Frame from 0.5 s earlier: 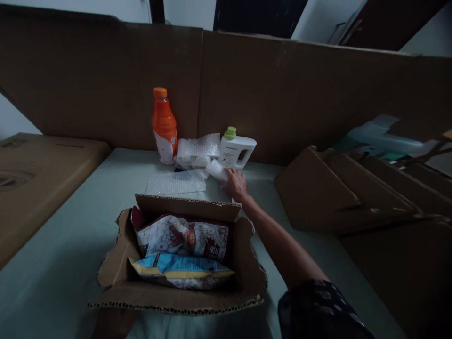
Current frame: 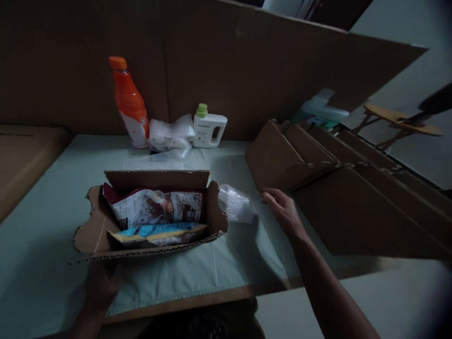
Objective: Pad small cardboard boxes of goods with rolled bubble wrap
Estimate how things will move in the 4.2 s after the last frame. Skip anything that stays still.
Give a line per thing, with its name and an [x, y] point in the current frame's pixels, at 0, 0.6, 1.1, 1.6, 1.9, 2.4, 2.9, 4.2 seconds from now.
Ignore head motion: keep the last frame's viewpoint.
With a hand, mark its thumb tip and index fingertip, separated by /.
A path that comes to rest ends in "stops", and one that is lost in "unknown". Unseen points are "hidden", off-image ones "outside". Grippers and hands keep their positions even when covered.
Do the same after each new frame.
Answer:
cardboard box of snack packets: [152, 218] [167, 196] [167, 197] [167, 197] [167, 197] [168, 192] [177, 165] [177, 165]
bubble wrap strip: [237, 204] [237, 204] [230, 200] [206, 270] [206, 262] [202, 242] [202, 242] [185, 253]
left hand: [129, 255]/[121, 237] [140, 224]/[133, 206] [131, 265]/[127, 248] [200, 262]/[194, 236] [178, 266]/[176, 240] [137, 226]/[122, 203] unknown
right hand: [258, 195]/[257, 197] [197, 219]/[199, 194] [240, 209]/[238, 198] [229, 281]/[214, 265] [238, 239]/[222, 244] [202, 221]/[210, 193] [214, 187]/[215, 175] [215, 301]/[209, 256]

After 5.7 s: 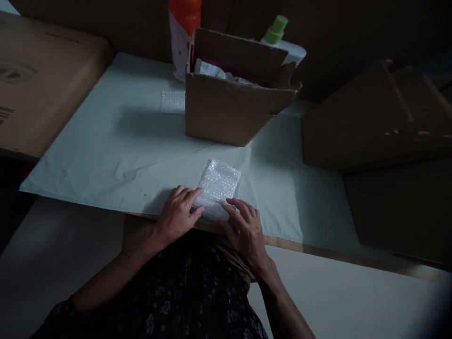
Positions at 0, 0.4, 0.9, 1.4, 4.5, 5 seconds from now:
cardboard box of snack packets: [233, 94] [233, 94] [233, 94] [233, 94] [167, 151] [87, 77]
bubble wrap strip: [217, 190] [219, 194] [215, 196] [240, 198] [164, 154] [84, 81]
left hand: [202, 204]/[205, 191] [201, 202]/[209, 191] [209, 203]/[208, 190] [222, 176]/[218, 152] unknown
right hand: [221, 219]/[217, 206] [226, 214]/[224, 202] [225, 204]/[222, 195] [245, 207]/[240, 207] [206, 174]/[209, 157] [130, 103]/[138, 86]

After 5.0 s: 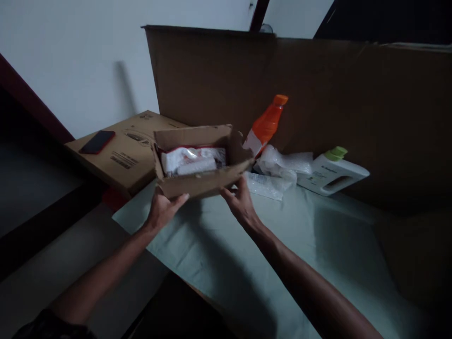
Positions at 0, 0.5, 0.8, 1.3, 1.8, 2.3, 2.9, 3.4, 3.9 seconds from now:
cardboard box of snack packets: [199, 165] [152, 136] [172, 124] [180, 119] [180, 118] [180, 117] [179, 117] [180, 117] [199, 125]
left hand: [186, 194]/[179, 187] [155, 156]/[133, 145] [174, 144]/[152, 134] [180, 137]/[163, 132] [184, 135]/[170, 128] [178, 129]/[153, 106] [178, 129]/[152, 108] [179, 130]/[155, 109] [214, 175]/[207, 153]
right hand: [220, 187]/[227, 176] [177, 162]/[181, 144] [194, 191]/[192, 182] [196, 192]/[193, 185] [196, 191]/[192, 185] [196, 191]/[193, 185] [196, 192]/[192, 185] [195, 192]/[192, 185] [189, 197]/[191, 191]

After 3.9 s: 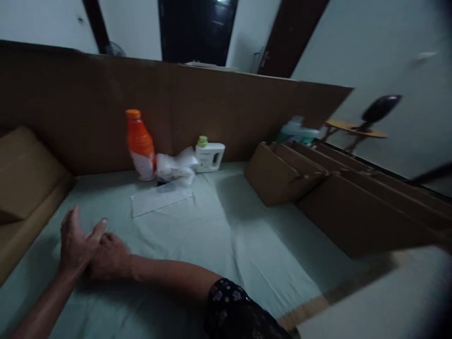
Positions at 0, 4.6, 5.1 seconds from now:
bubble wrap strip: hidden [257, 197] [262, 210]
right hand: [87, 268]/[90, 255] [270, 205]/[269, 198] [219, 232]/[215, 219]

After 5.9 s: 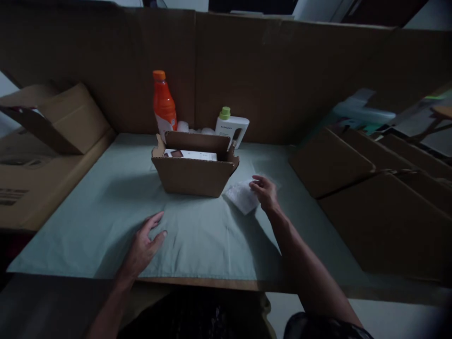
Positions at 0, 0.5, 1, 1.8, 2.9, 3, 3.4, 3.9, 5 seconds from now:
cardboard box holding a white carton: [194, 168] [194, 168] [196, 155] stops
bubble wrap strip: [242, 196] [219, 233] [217, 235] [203, 260] [210, 236] [211, 237] [211, 237] [207, 235] [192, 251]
left hand: [164, 229]/[162, 214] [167, 216]/[159, 195] [180, 178]/[173, 163] [191, 278]/[195, 257] [192, 281]/[190, 252] [194, 286]/[203, 265] [197, 278]/[204, 274] [200, 253]/[203, 244] [183, 263]/[179, 242]
right hand: [248, 179]/[250, 175] [214, 244]/[210, 228] [213, 173]/[214, 168] [215, 200]/[209, 198] [218, 253]/[222, 226] [216, 252]/[219, 227] [222, 273]/[231, 241] [221, 268]/[219, 252] [203, 255]/[199, 250]

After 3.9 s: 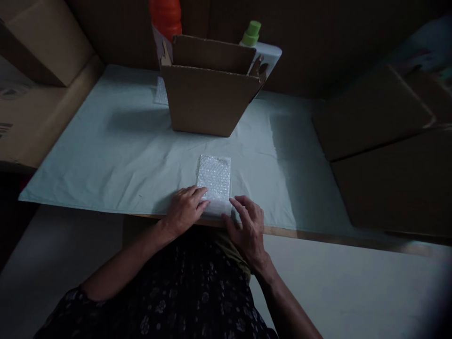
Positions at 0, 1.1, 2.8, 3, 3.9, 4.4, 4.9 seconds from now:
cardboard box holding a white carton: [210, 89] [210, 89] [218, 87] [219, 83] [210, 96] stops
bubble wrap strip: [214, 186] [199, 197] hidden [249, 75] [249, 78] [248, 86] [247, 86]
left hand: [206, 200]/[209, 192] [191, 204]/[185, 188] [194, 87]/[209, 77] [193, 91]/[202, 64] [189, 115]/[178, 98] [190, 125]/[179, 107] [193, 118]/[183, 102]
right hand: [226, 213]/[225, 199] [210, 199]/[206, 196] [241, 84]/[244, 85] [259, 63]/[257, 69] [264, 68]/[261, 63] [260, 73]/[254, 79] [239, 113]/[241, 105]

